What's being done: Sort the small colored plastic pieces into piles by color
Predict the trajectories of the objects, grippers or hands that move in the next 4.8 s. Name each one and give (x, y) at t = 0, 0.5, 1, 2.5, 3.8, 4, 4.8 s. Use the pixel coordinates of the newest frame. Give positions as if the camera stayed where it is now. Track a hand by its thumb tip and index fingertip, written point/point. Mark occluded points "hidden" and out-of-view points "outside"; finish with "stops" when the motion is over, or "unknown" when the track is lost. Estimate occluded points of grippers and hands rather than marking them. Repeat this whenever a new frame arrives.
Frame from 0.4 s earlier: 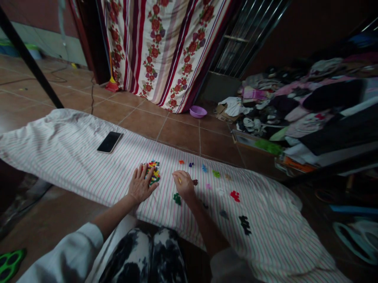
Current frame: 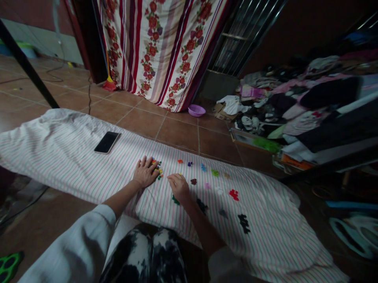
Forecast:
small green plastic piece: hidden hidden (158, 179) (182, 197) hidden hidden hidden
small green plastic piece: hidden hidden hidden hidden (155, 185) (154, 184) (178, 194)
left hand: (158, 173)/(158, 163) (146, 182)/(149, 170) (144, 181)/(146, 169) (141, 183)/(142, 181) (139, 179)/(139, 168) stops
right hand: (170, 179)/(166, 179) (161, 179)/(158, 177) (159, 180)/(158, 178) (185, 200)/(181, 198) (155, 185)/(156, 185) (154, 184)/(155, 184) (181, 197)/(178, 193)

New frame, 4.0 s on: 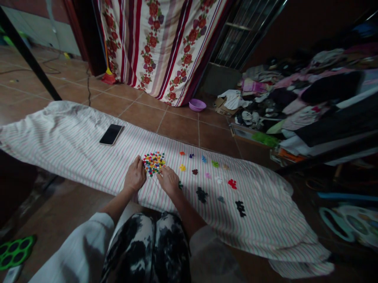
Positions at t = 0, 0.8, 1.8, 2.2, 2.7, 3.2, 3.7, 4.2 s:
small green plastic piece: (158, 174) (181, 183) hidden hidden hidden hidden hidden hidden
small green plastic piece: hidden hidden hidden (158, 171) (159, 174) (173, 181) (177, 187) hidden
left hand: (144, 168)/(144, 160) (144, 168)/(144, 161) (144, 168)/(143, 160) (144, 168)/(144, 161) (144, 168)/(144, 161) (144, 168)/(143, 161) (142, 168)/(142, 157) (135, 164)/(128, 153)
right hand: (158, 174)/(159, 173) (184, 185)/(180, 182) (164, 176)/(161, 173) (158, 173)/(157, 171) (161, 176)/(159, 174) (176, 183)/(171, 182) (174, 183)/(170, 184) (162, 169)/(161, 172)

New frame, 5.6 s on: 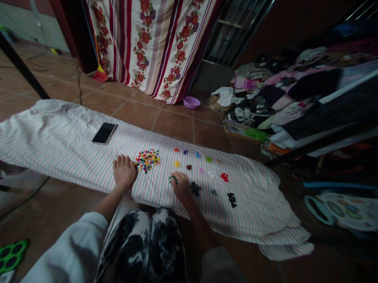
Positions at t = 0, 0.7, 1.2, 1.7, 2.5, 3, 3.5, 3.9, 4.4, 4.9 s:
small green plastic piece: hidden hidden (146, 170) (163, 171) (169, 178) (171, 180) hidden hidden hidden hidden
small green plastic piece: hidden hidden hidden hidden hidden hidden hidden (150, 165) (151, 165) (171, 174)
left hand: (132, 163)/(128, 157) (135, 173)/(127, 165) (143, 182)/(131, 167) stops
right hand: (173, 179)/(170, 176) (161, 179)/(157, 175) (148, 173)/(144, 172) (164, 173)/(160, 170) (169, 180)/(166, 178) (169, 179)/(165, 177) (173, 171)/(168, 169) (151, 168)/(149, 165) (151, 167)/(149, 166) (174, 174)/(169, 172)

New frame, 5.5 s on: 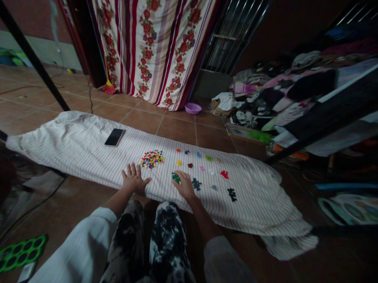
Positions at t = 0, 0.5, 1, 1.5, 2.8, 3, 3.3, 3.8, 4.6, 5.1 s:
small green plastic piece: hidden hidden hidden (154, 165) (176, 173) (176, 174) hidden hidden hidden hidden
right hand: (175, 180)/(173, 173) (171, 178)/(171, 174) (156, 170)/(153, 167) (154, 167)/(153, 165) (179, 175)/(174, 174) (180, 176)/(174, 174) (173, 170)/(169, 168) (160, 161)/(157, 160) (154, 161)/(153, 161) (156, 162)/(154, 160)

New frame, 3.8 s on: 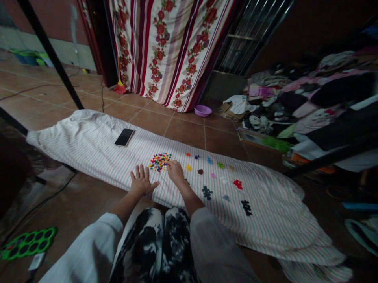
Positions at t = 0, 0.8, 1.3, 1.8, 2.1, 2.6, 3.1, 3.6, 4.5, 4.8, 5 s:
small green plastic piece: hidden (161, 165) (164, 164) (177, 170) (186, 177) (186, 181) (185, 182) hidden hidden hidden hidden
right hand: (168, 165)/(165, 163) (163, 165)/(161, 164) (164, 165)/(162, 163) (180, 173)/(176, 171) (189, 179)/(184, 178) (187, 184)/(184, 179) (184, 186)/(182, 180) (188, 189)/(185, 182) (179, 182)/(177, 178) (158, 171)/(156, 170) (151, 169)/(150, 167)

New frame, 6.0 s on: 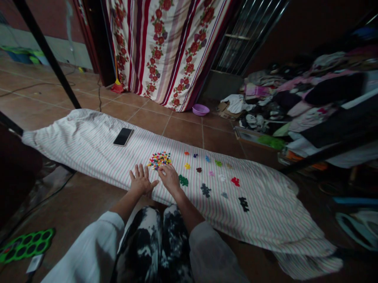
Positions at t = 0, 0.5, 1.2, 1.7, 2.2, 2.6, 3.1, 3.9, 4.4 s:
small green plastic piece: (159, 170) (185, 177) (183, 175) hidden hidden hidden hidden hidden hidden
small green plastic piece: hidden hidden hidden hidden hidden hidden (157, 160) (171, 163) (181, 177)
right hand: (159, 170)/(158, 172) (187, 176)/(185, 178) (186, 176)/(181, 174) (164, 168)/(161, 167) (158, 161)/(156, 161) (158, 160)/(156, 160) (159, 160)/(157, 159) (176, 164)/(171, 162) (184, 177)/(179, 176)

